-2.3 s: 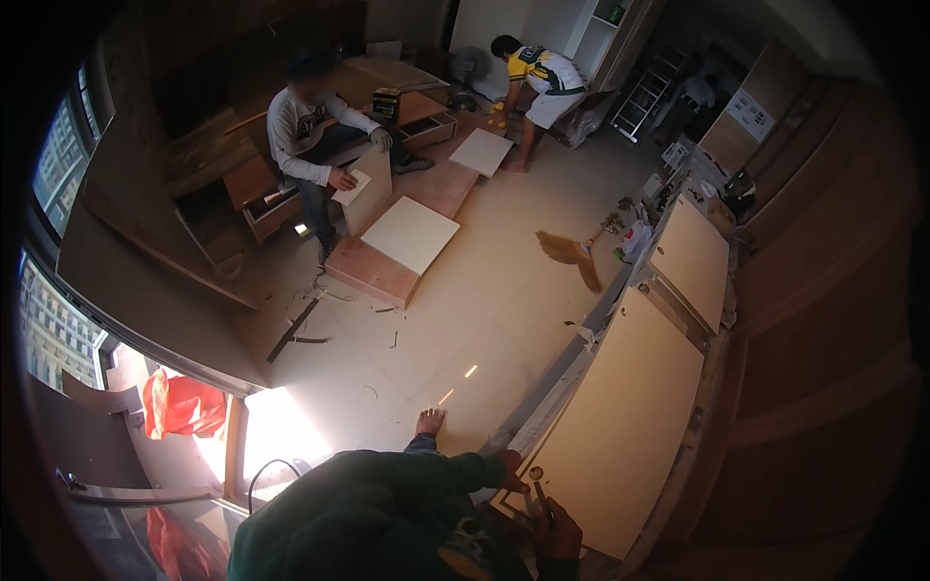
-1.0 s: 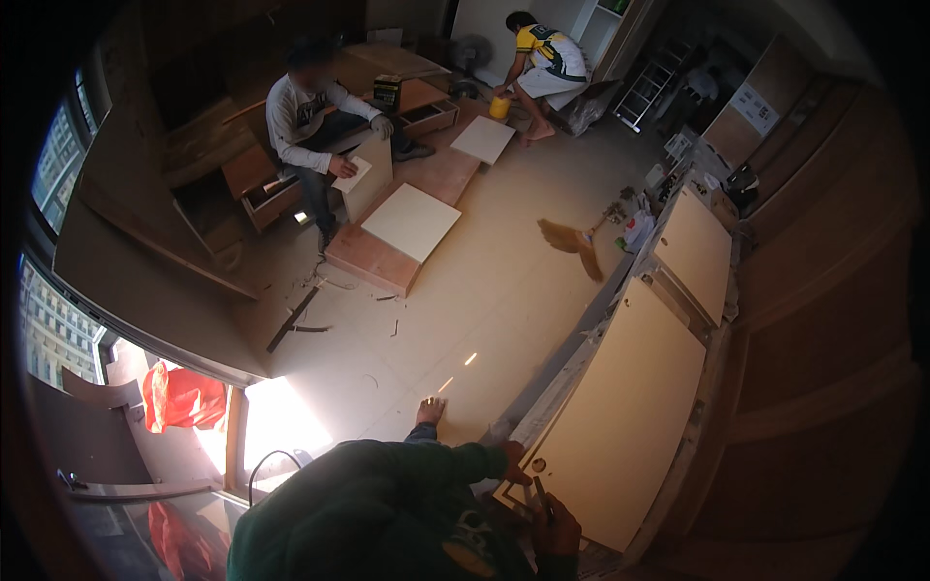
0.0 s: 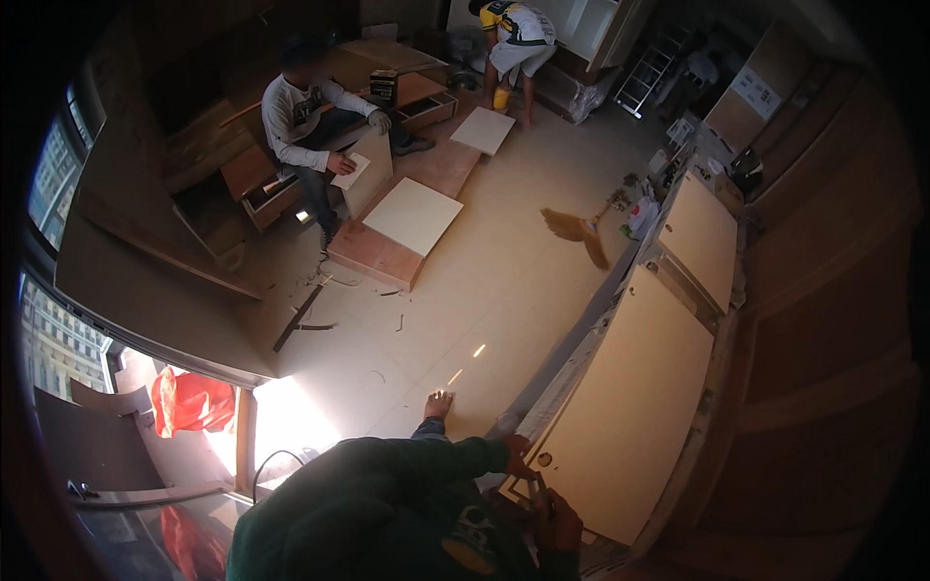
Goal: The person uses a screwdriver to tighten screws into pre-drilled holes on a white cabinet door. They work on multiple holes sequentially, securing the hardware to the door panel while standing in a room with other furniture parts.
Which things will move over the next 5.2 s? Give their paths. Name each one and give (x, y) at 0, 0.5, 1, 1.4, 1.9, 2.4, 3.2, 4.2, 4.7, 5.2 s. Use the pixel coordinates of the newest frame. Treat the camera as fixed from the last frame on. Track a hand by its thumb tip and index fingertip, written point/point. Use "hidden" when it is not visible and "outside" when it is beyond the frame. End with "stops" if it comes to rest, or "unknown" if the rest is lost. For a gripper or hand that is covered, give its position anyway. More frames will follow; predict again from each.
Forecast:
metal file with black and yellow handle: (549, 507) (546, 506) (544, 507) (543, 507) (544, 507) (545, 508) (544, 507) (520, 504) (490, 500) (594, 548)
left hand: (535, 479)/(528, 461) (533, 483)/(528, 459) (532, 482)/(526, 458) (531, 482)/(522, 459) (532, 481)/(525, 462) (532, 481)/(525, 461) (529, 482)/(520, 457) (509, 486)/(510, 460) (526, 476)/(514, 451) (531, 480)/(523, 443)
right hand: (538, 505)/(550, 493) (536, 504)/(549, 492) (535, 505)/(548, 492) (534, 504)/(546, 491) (536, 504)/(548, 493) (536, 504)/(548, 493) (536, 503)/(548, 492) (519, 434)/(522, 400) (416, 469)/(426, 417) (586, 541)/(603, 527)

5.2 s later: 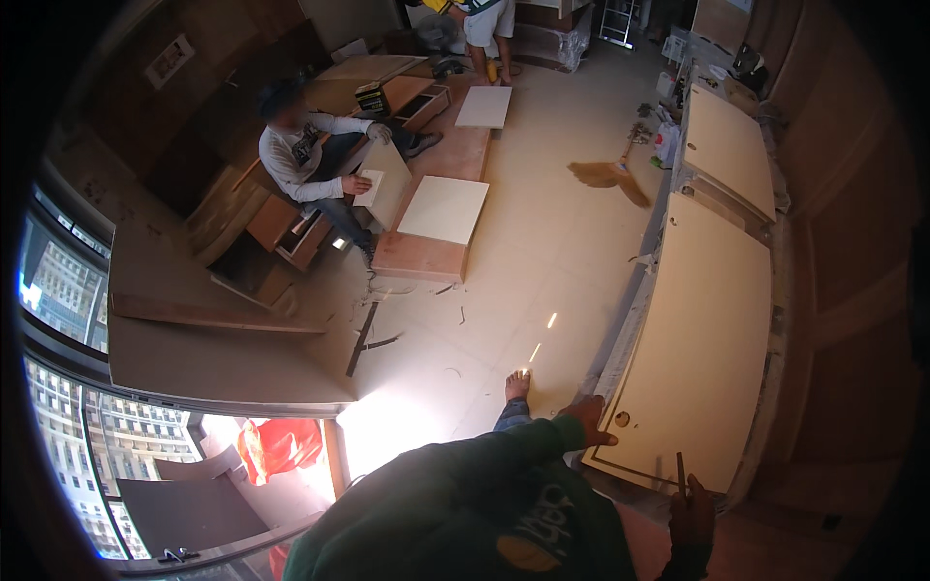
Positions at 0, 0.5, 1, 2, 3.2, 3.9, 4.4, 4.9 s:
metal file with black and yellow handle: (686, 501) (681, 526) (702, 500) (700, 501) (672, 466) (684, 449) (684, 452) (689, 439)
left hand: (612, 443)/(599, 406) (616, 469)/(639, 431) (639, 487)/(644, 476) (633, 506)/(645, 499) (624, 449)/(606, 426) (623, 448)/(605, 431) (622, 444)/(608, 427) (626, 445)/(608, 425)
right hand: (676, 496)/(692, 477) (676, 522)/(684, 510) (694, 501)/(701, 485) (697, 498)/(708, 475) (646, 448)/(641, 437) (661, 442)/(650, 427) (657, 443)/(643, 430) (666, 437)/(651, 420)

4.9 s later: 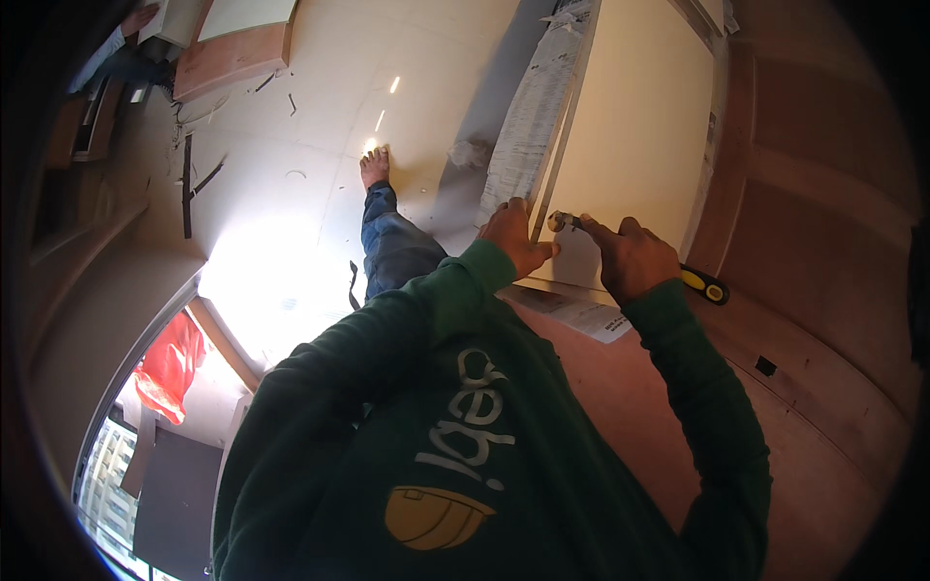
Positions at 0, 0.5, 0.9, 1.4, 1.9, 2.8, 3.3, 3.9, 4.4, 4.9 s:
metal file with black and yellow handle: (644, 257) (649, 228) (641, 262) (648, 196) (605, 308) (481, 310) (475, 207) (482, 182) (470, 157) (500, 183)
left hand: (555, 250)/(523, 218) (558, 246)/(526, 220) (555, 239)/(525, 209) (555, 244)/(523, 213) (546, 208)/(540, 185) (510, 198)/(584, 230) (519, 186)/(589, 226) (516, 184)/(581, 240) stops
right hand: (613, 249)/(591, 223) (600, 229)/(586, 215) (608, 253)/(593, 229) (584, 218)/(577, 209) (600, 305)/(605, 278) (524, 290)/(517, 261) (521, 223)/(518, 203) (526, 208)/(522, 210) (515, 176)/(508, 182) (533, 214)/(528, 207)

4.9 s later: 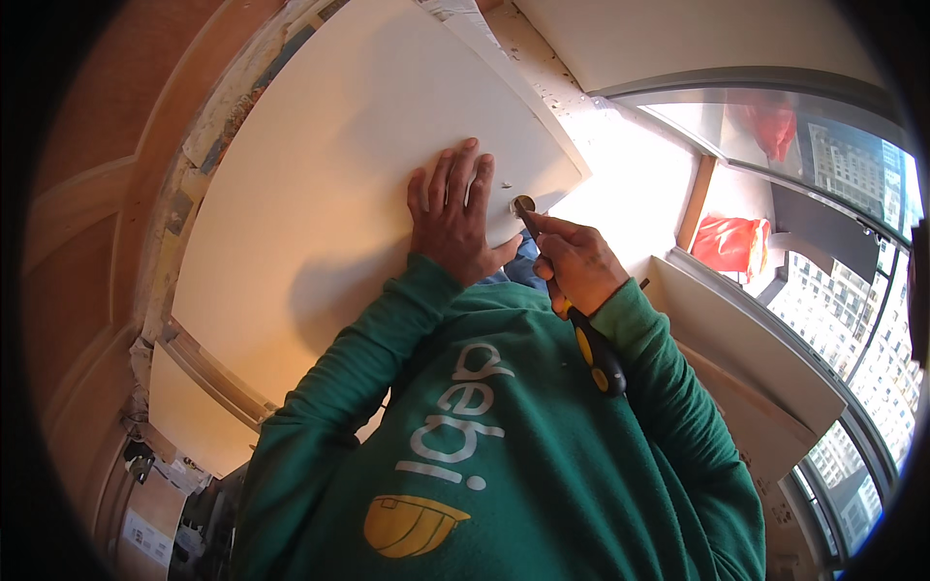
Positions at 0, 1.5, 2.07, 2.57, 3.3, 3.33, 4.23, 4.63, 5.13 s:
metal file with black and yellow handle: (565, 293) (567, 302) (559, 306) (560, 293) (571, 284) (575, 285) (559, 285) (582, 271) (624, 201)
right hand: (547, 244)/(522, 225) (545, 253)/(519, 253) (528, 258)/(504, 243) (540, 244)/(512, 229) (538, 244)/(523, 251) (539, 242)/(524, 251) (527, 227)/(522, 250) (543, 230)/(539, 252) (581, 220)/(556, 202)

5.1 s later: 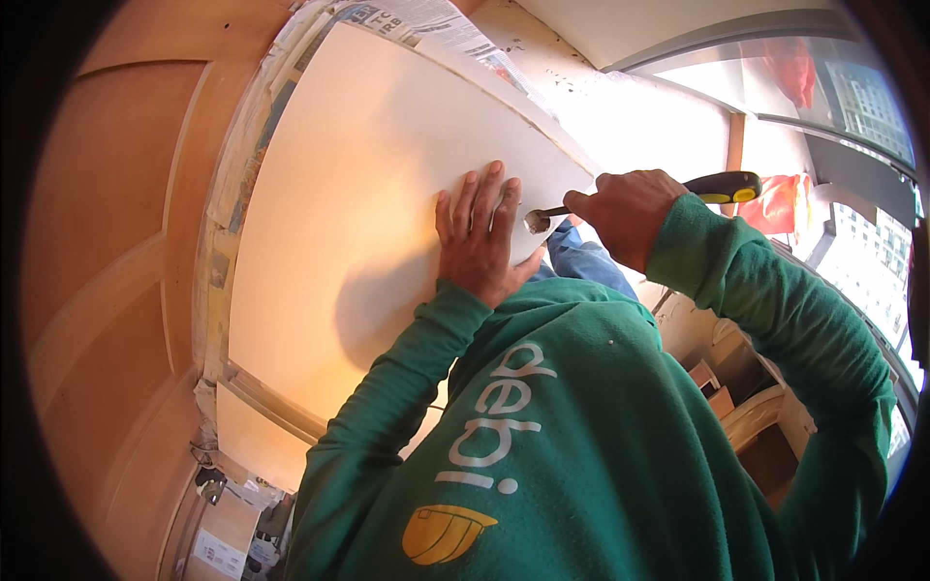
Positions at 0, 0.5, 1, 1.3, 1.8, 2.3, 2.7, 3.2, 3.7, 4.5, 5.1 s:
metal file with black and yellow handle: (647, 198) (635, 217) (631, 259) (632, 261) (670, 283) (671, 312) (690, 299) (717, 278) (703, 301) (594, 315) (615, 303)
right hand: (605, 225)/(577, 209) (573, 249)/(569, 230) (596, 254)/(565, 229) (600, 255)/(565, 228) (644, 265)/(620, 236) (655, 284)/(652, 244) (683, 280)/(686, 243) (706, 269)/(712, 236) (687, 264)/(662, 239) (558, 266)/(547, 266) (575, 266)/(564, 248)

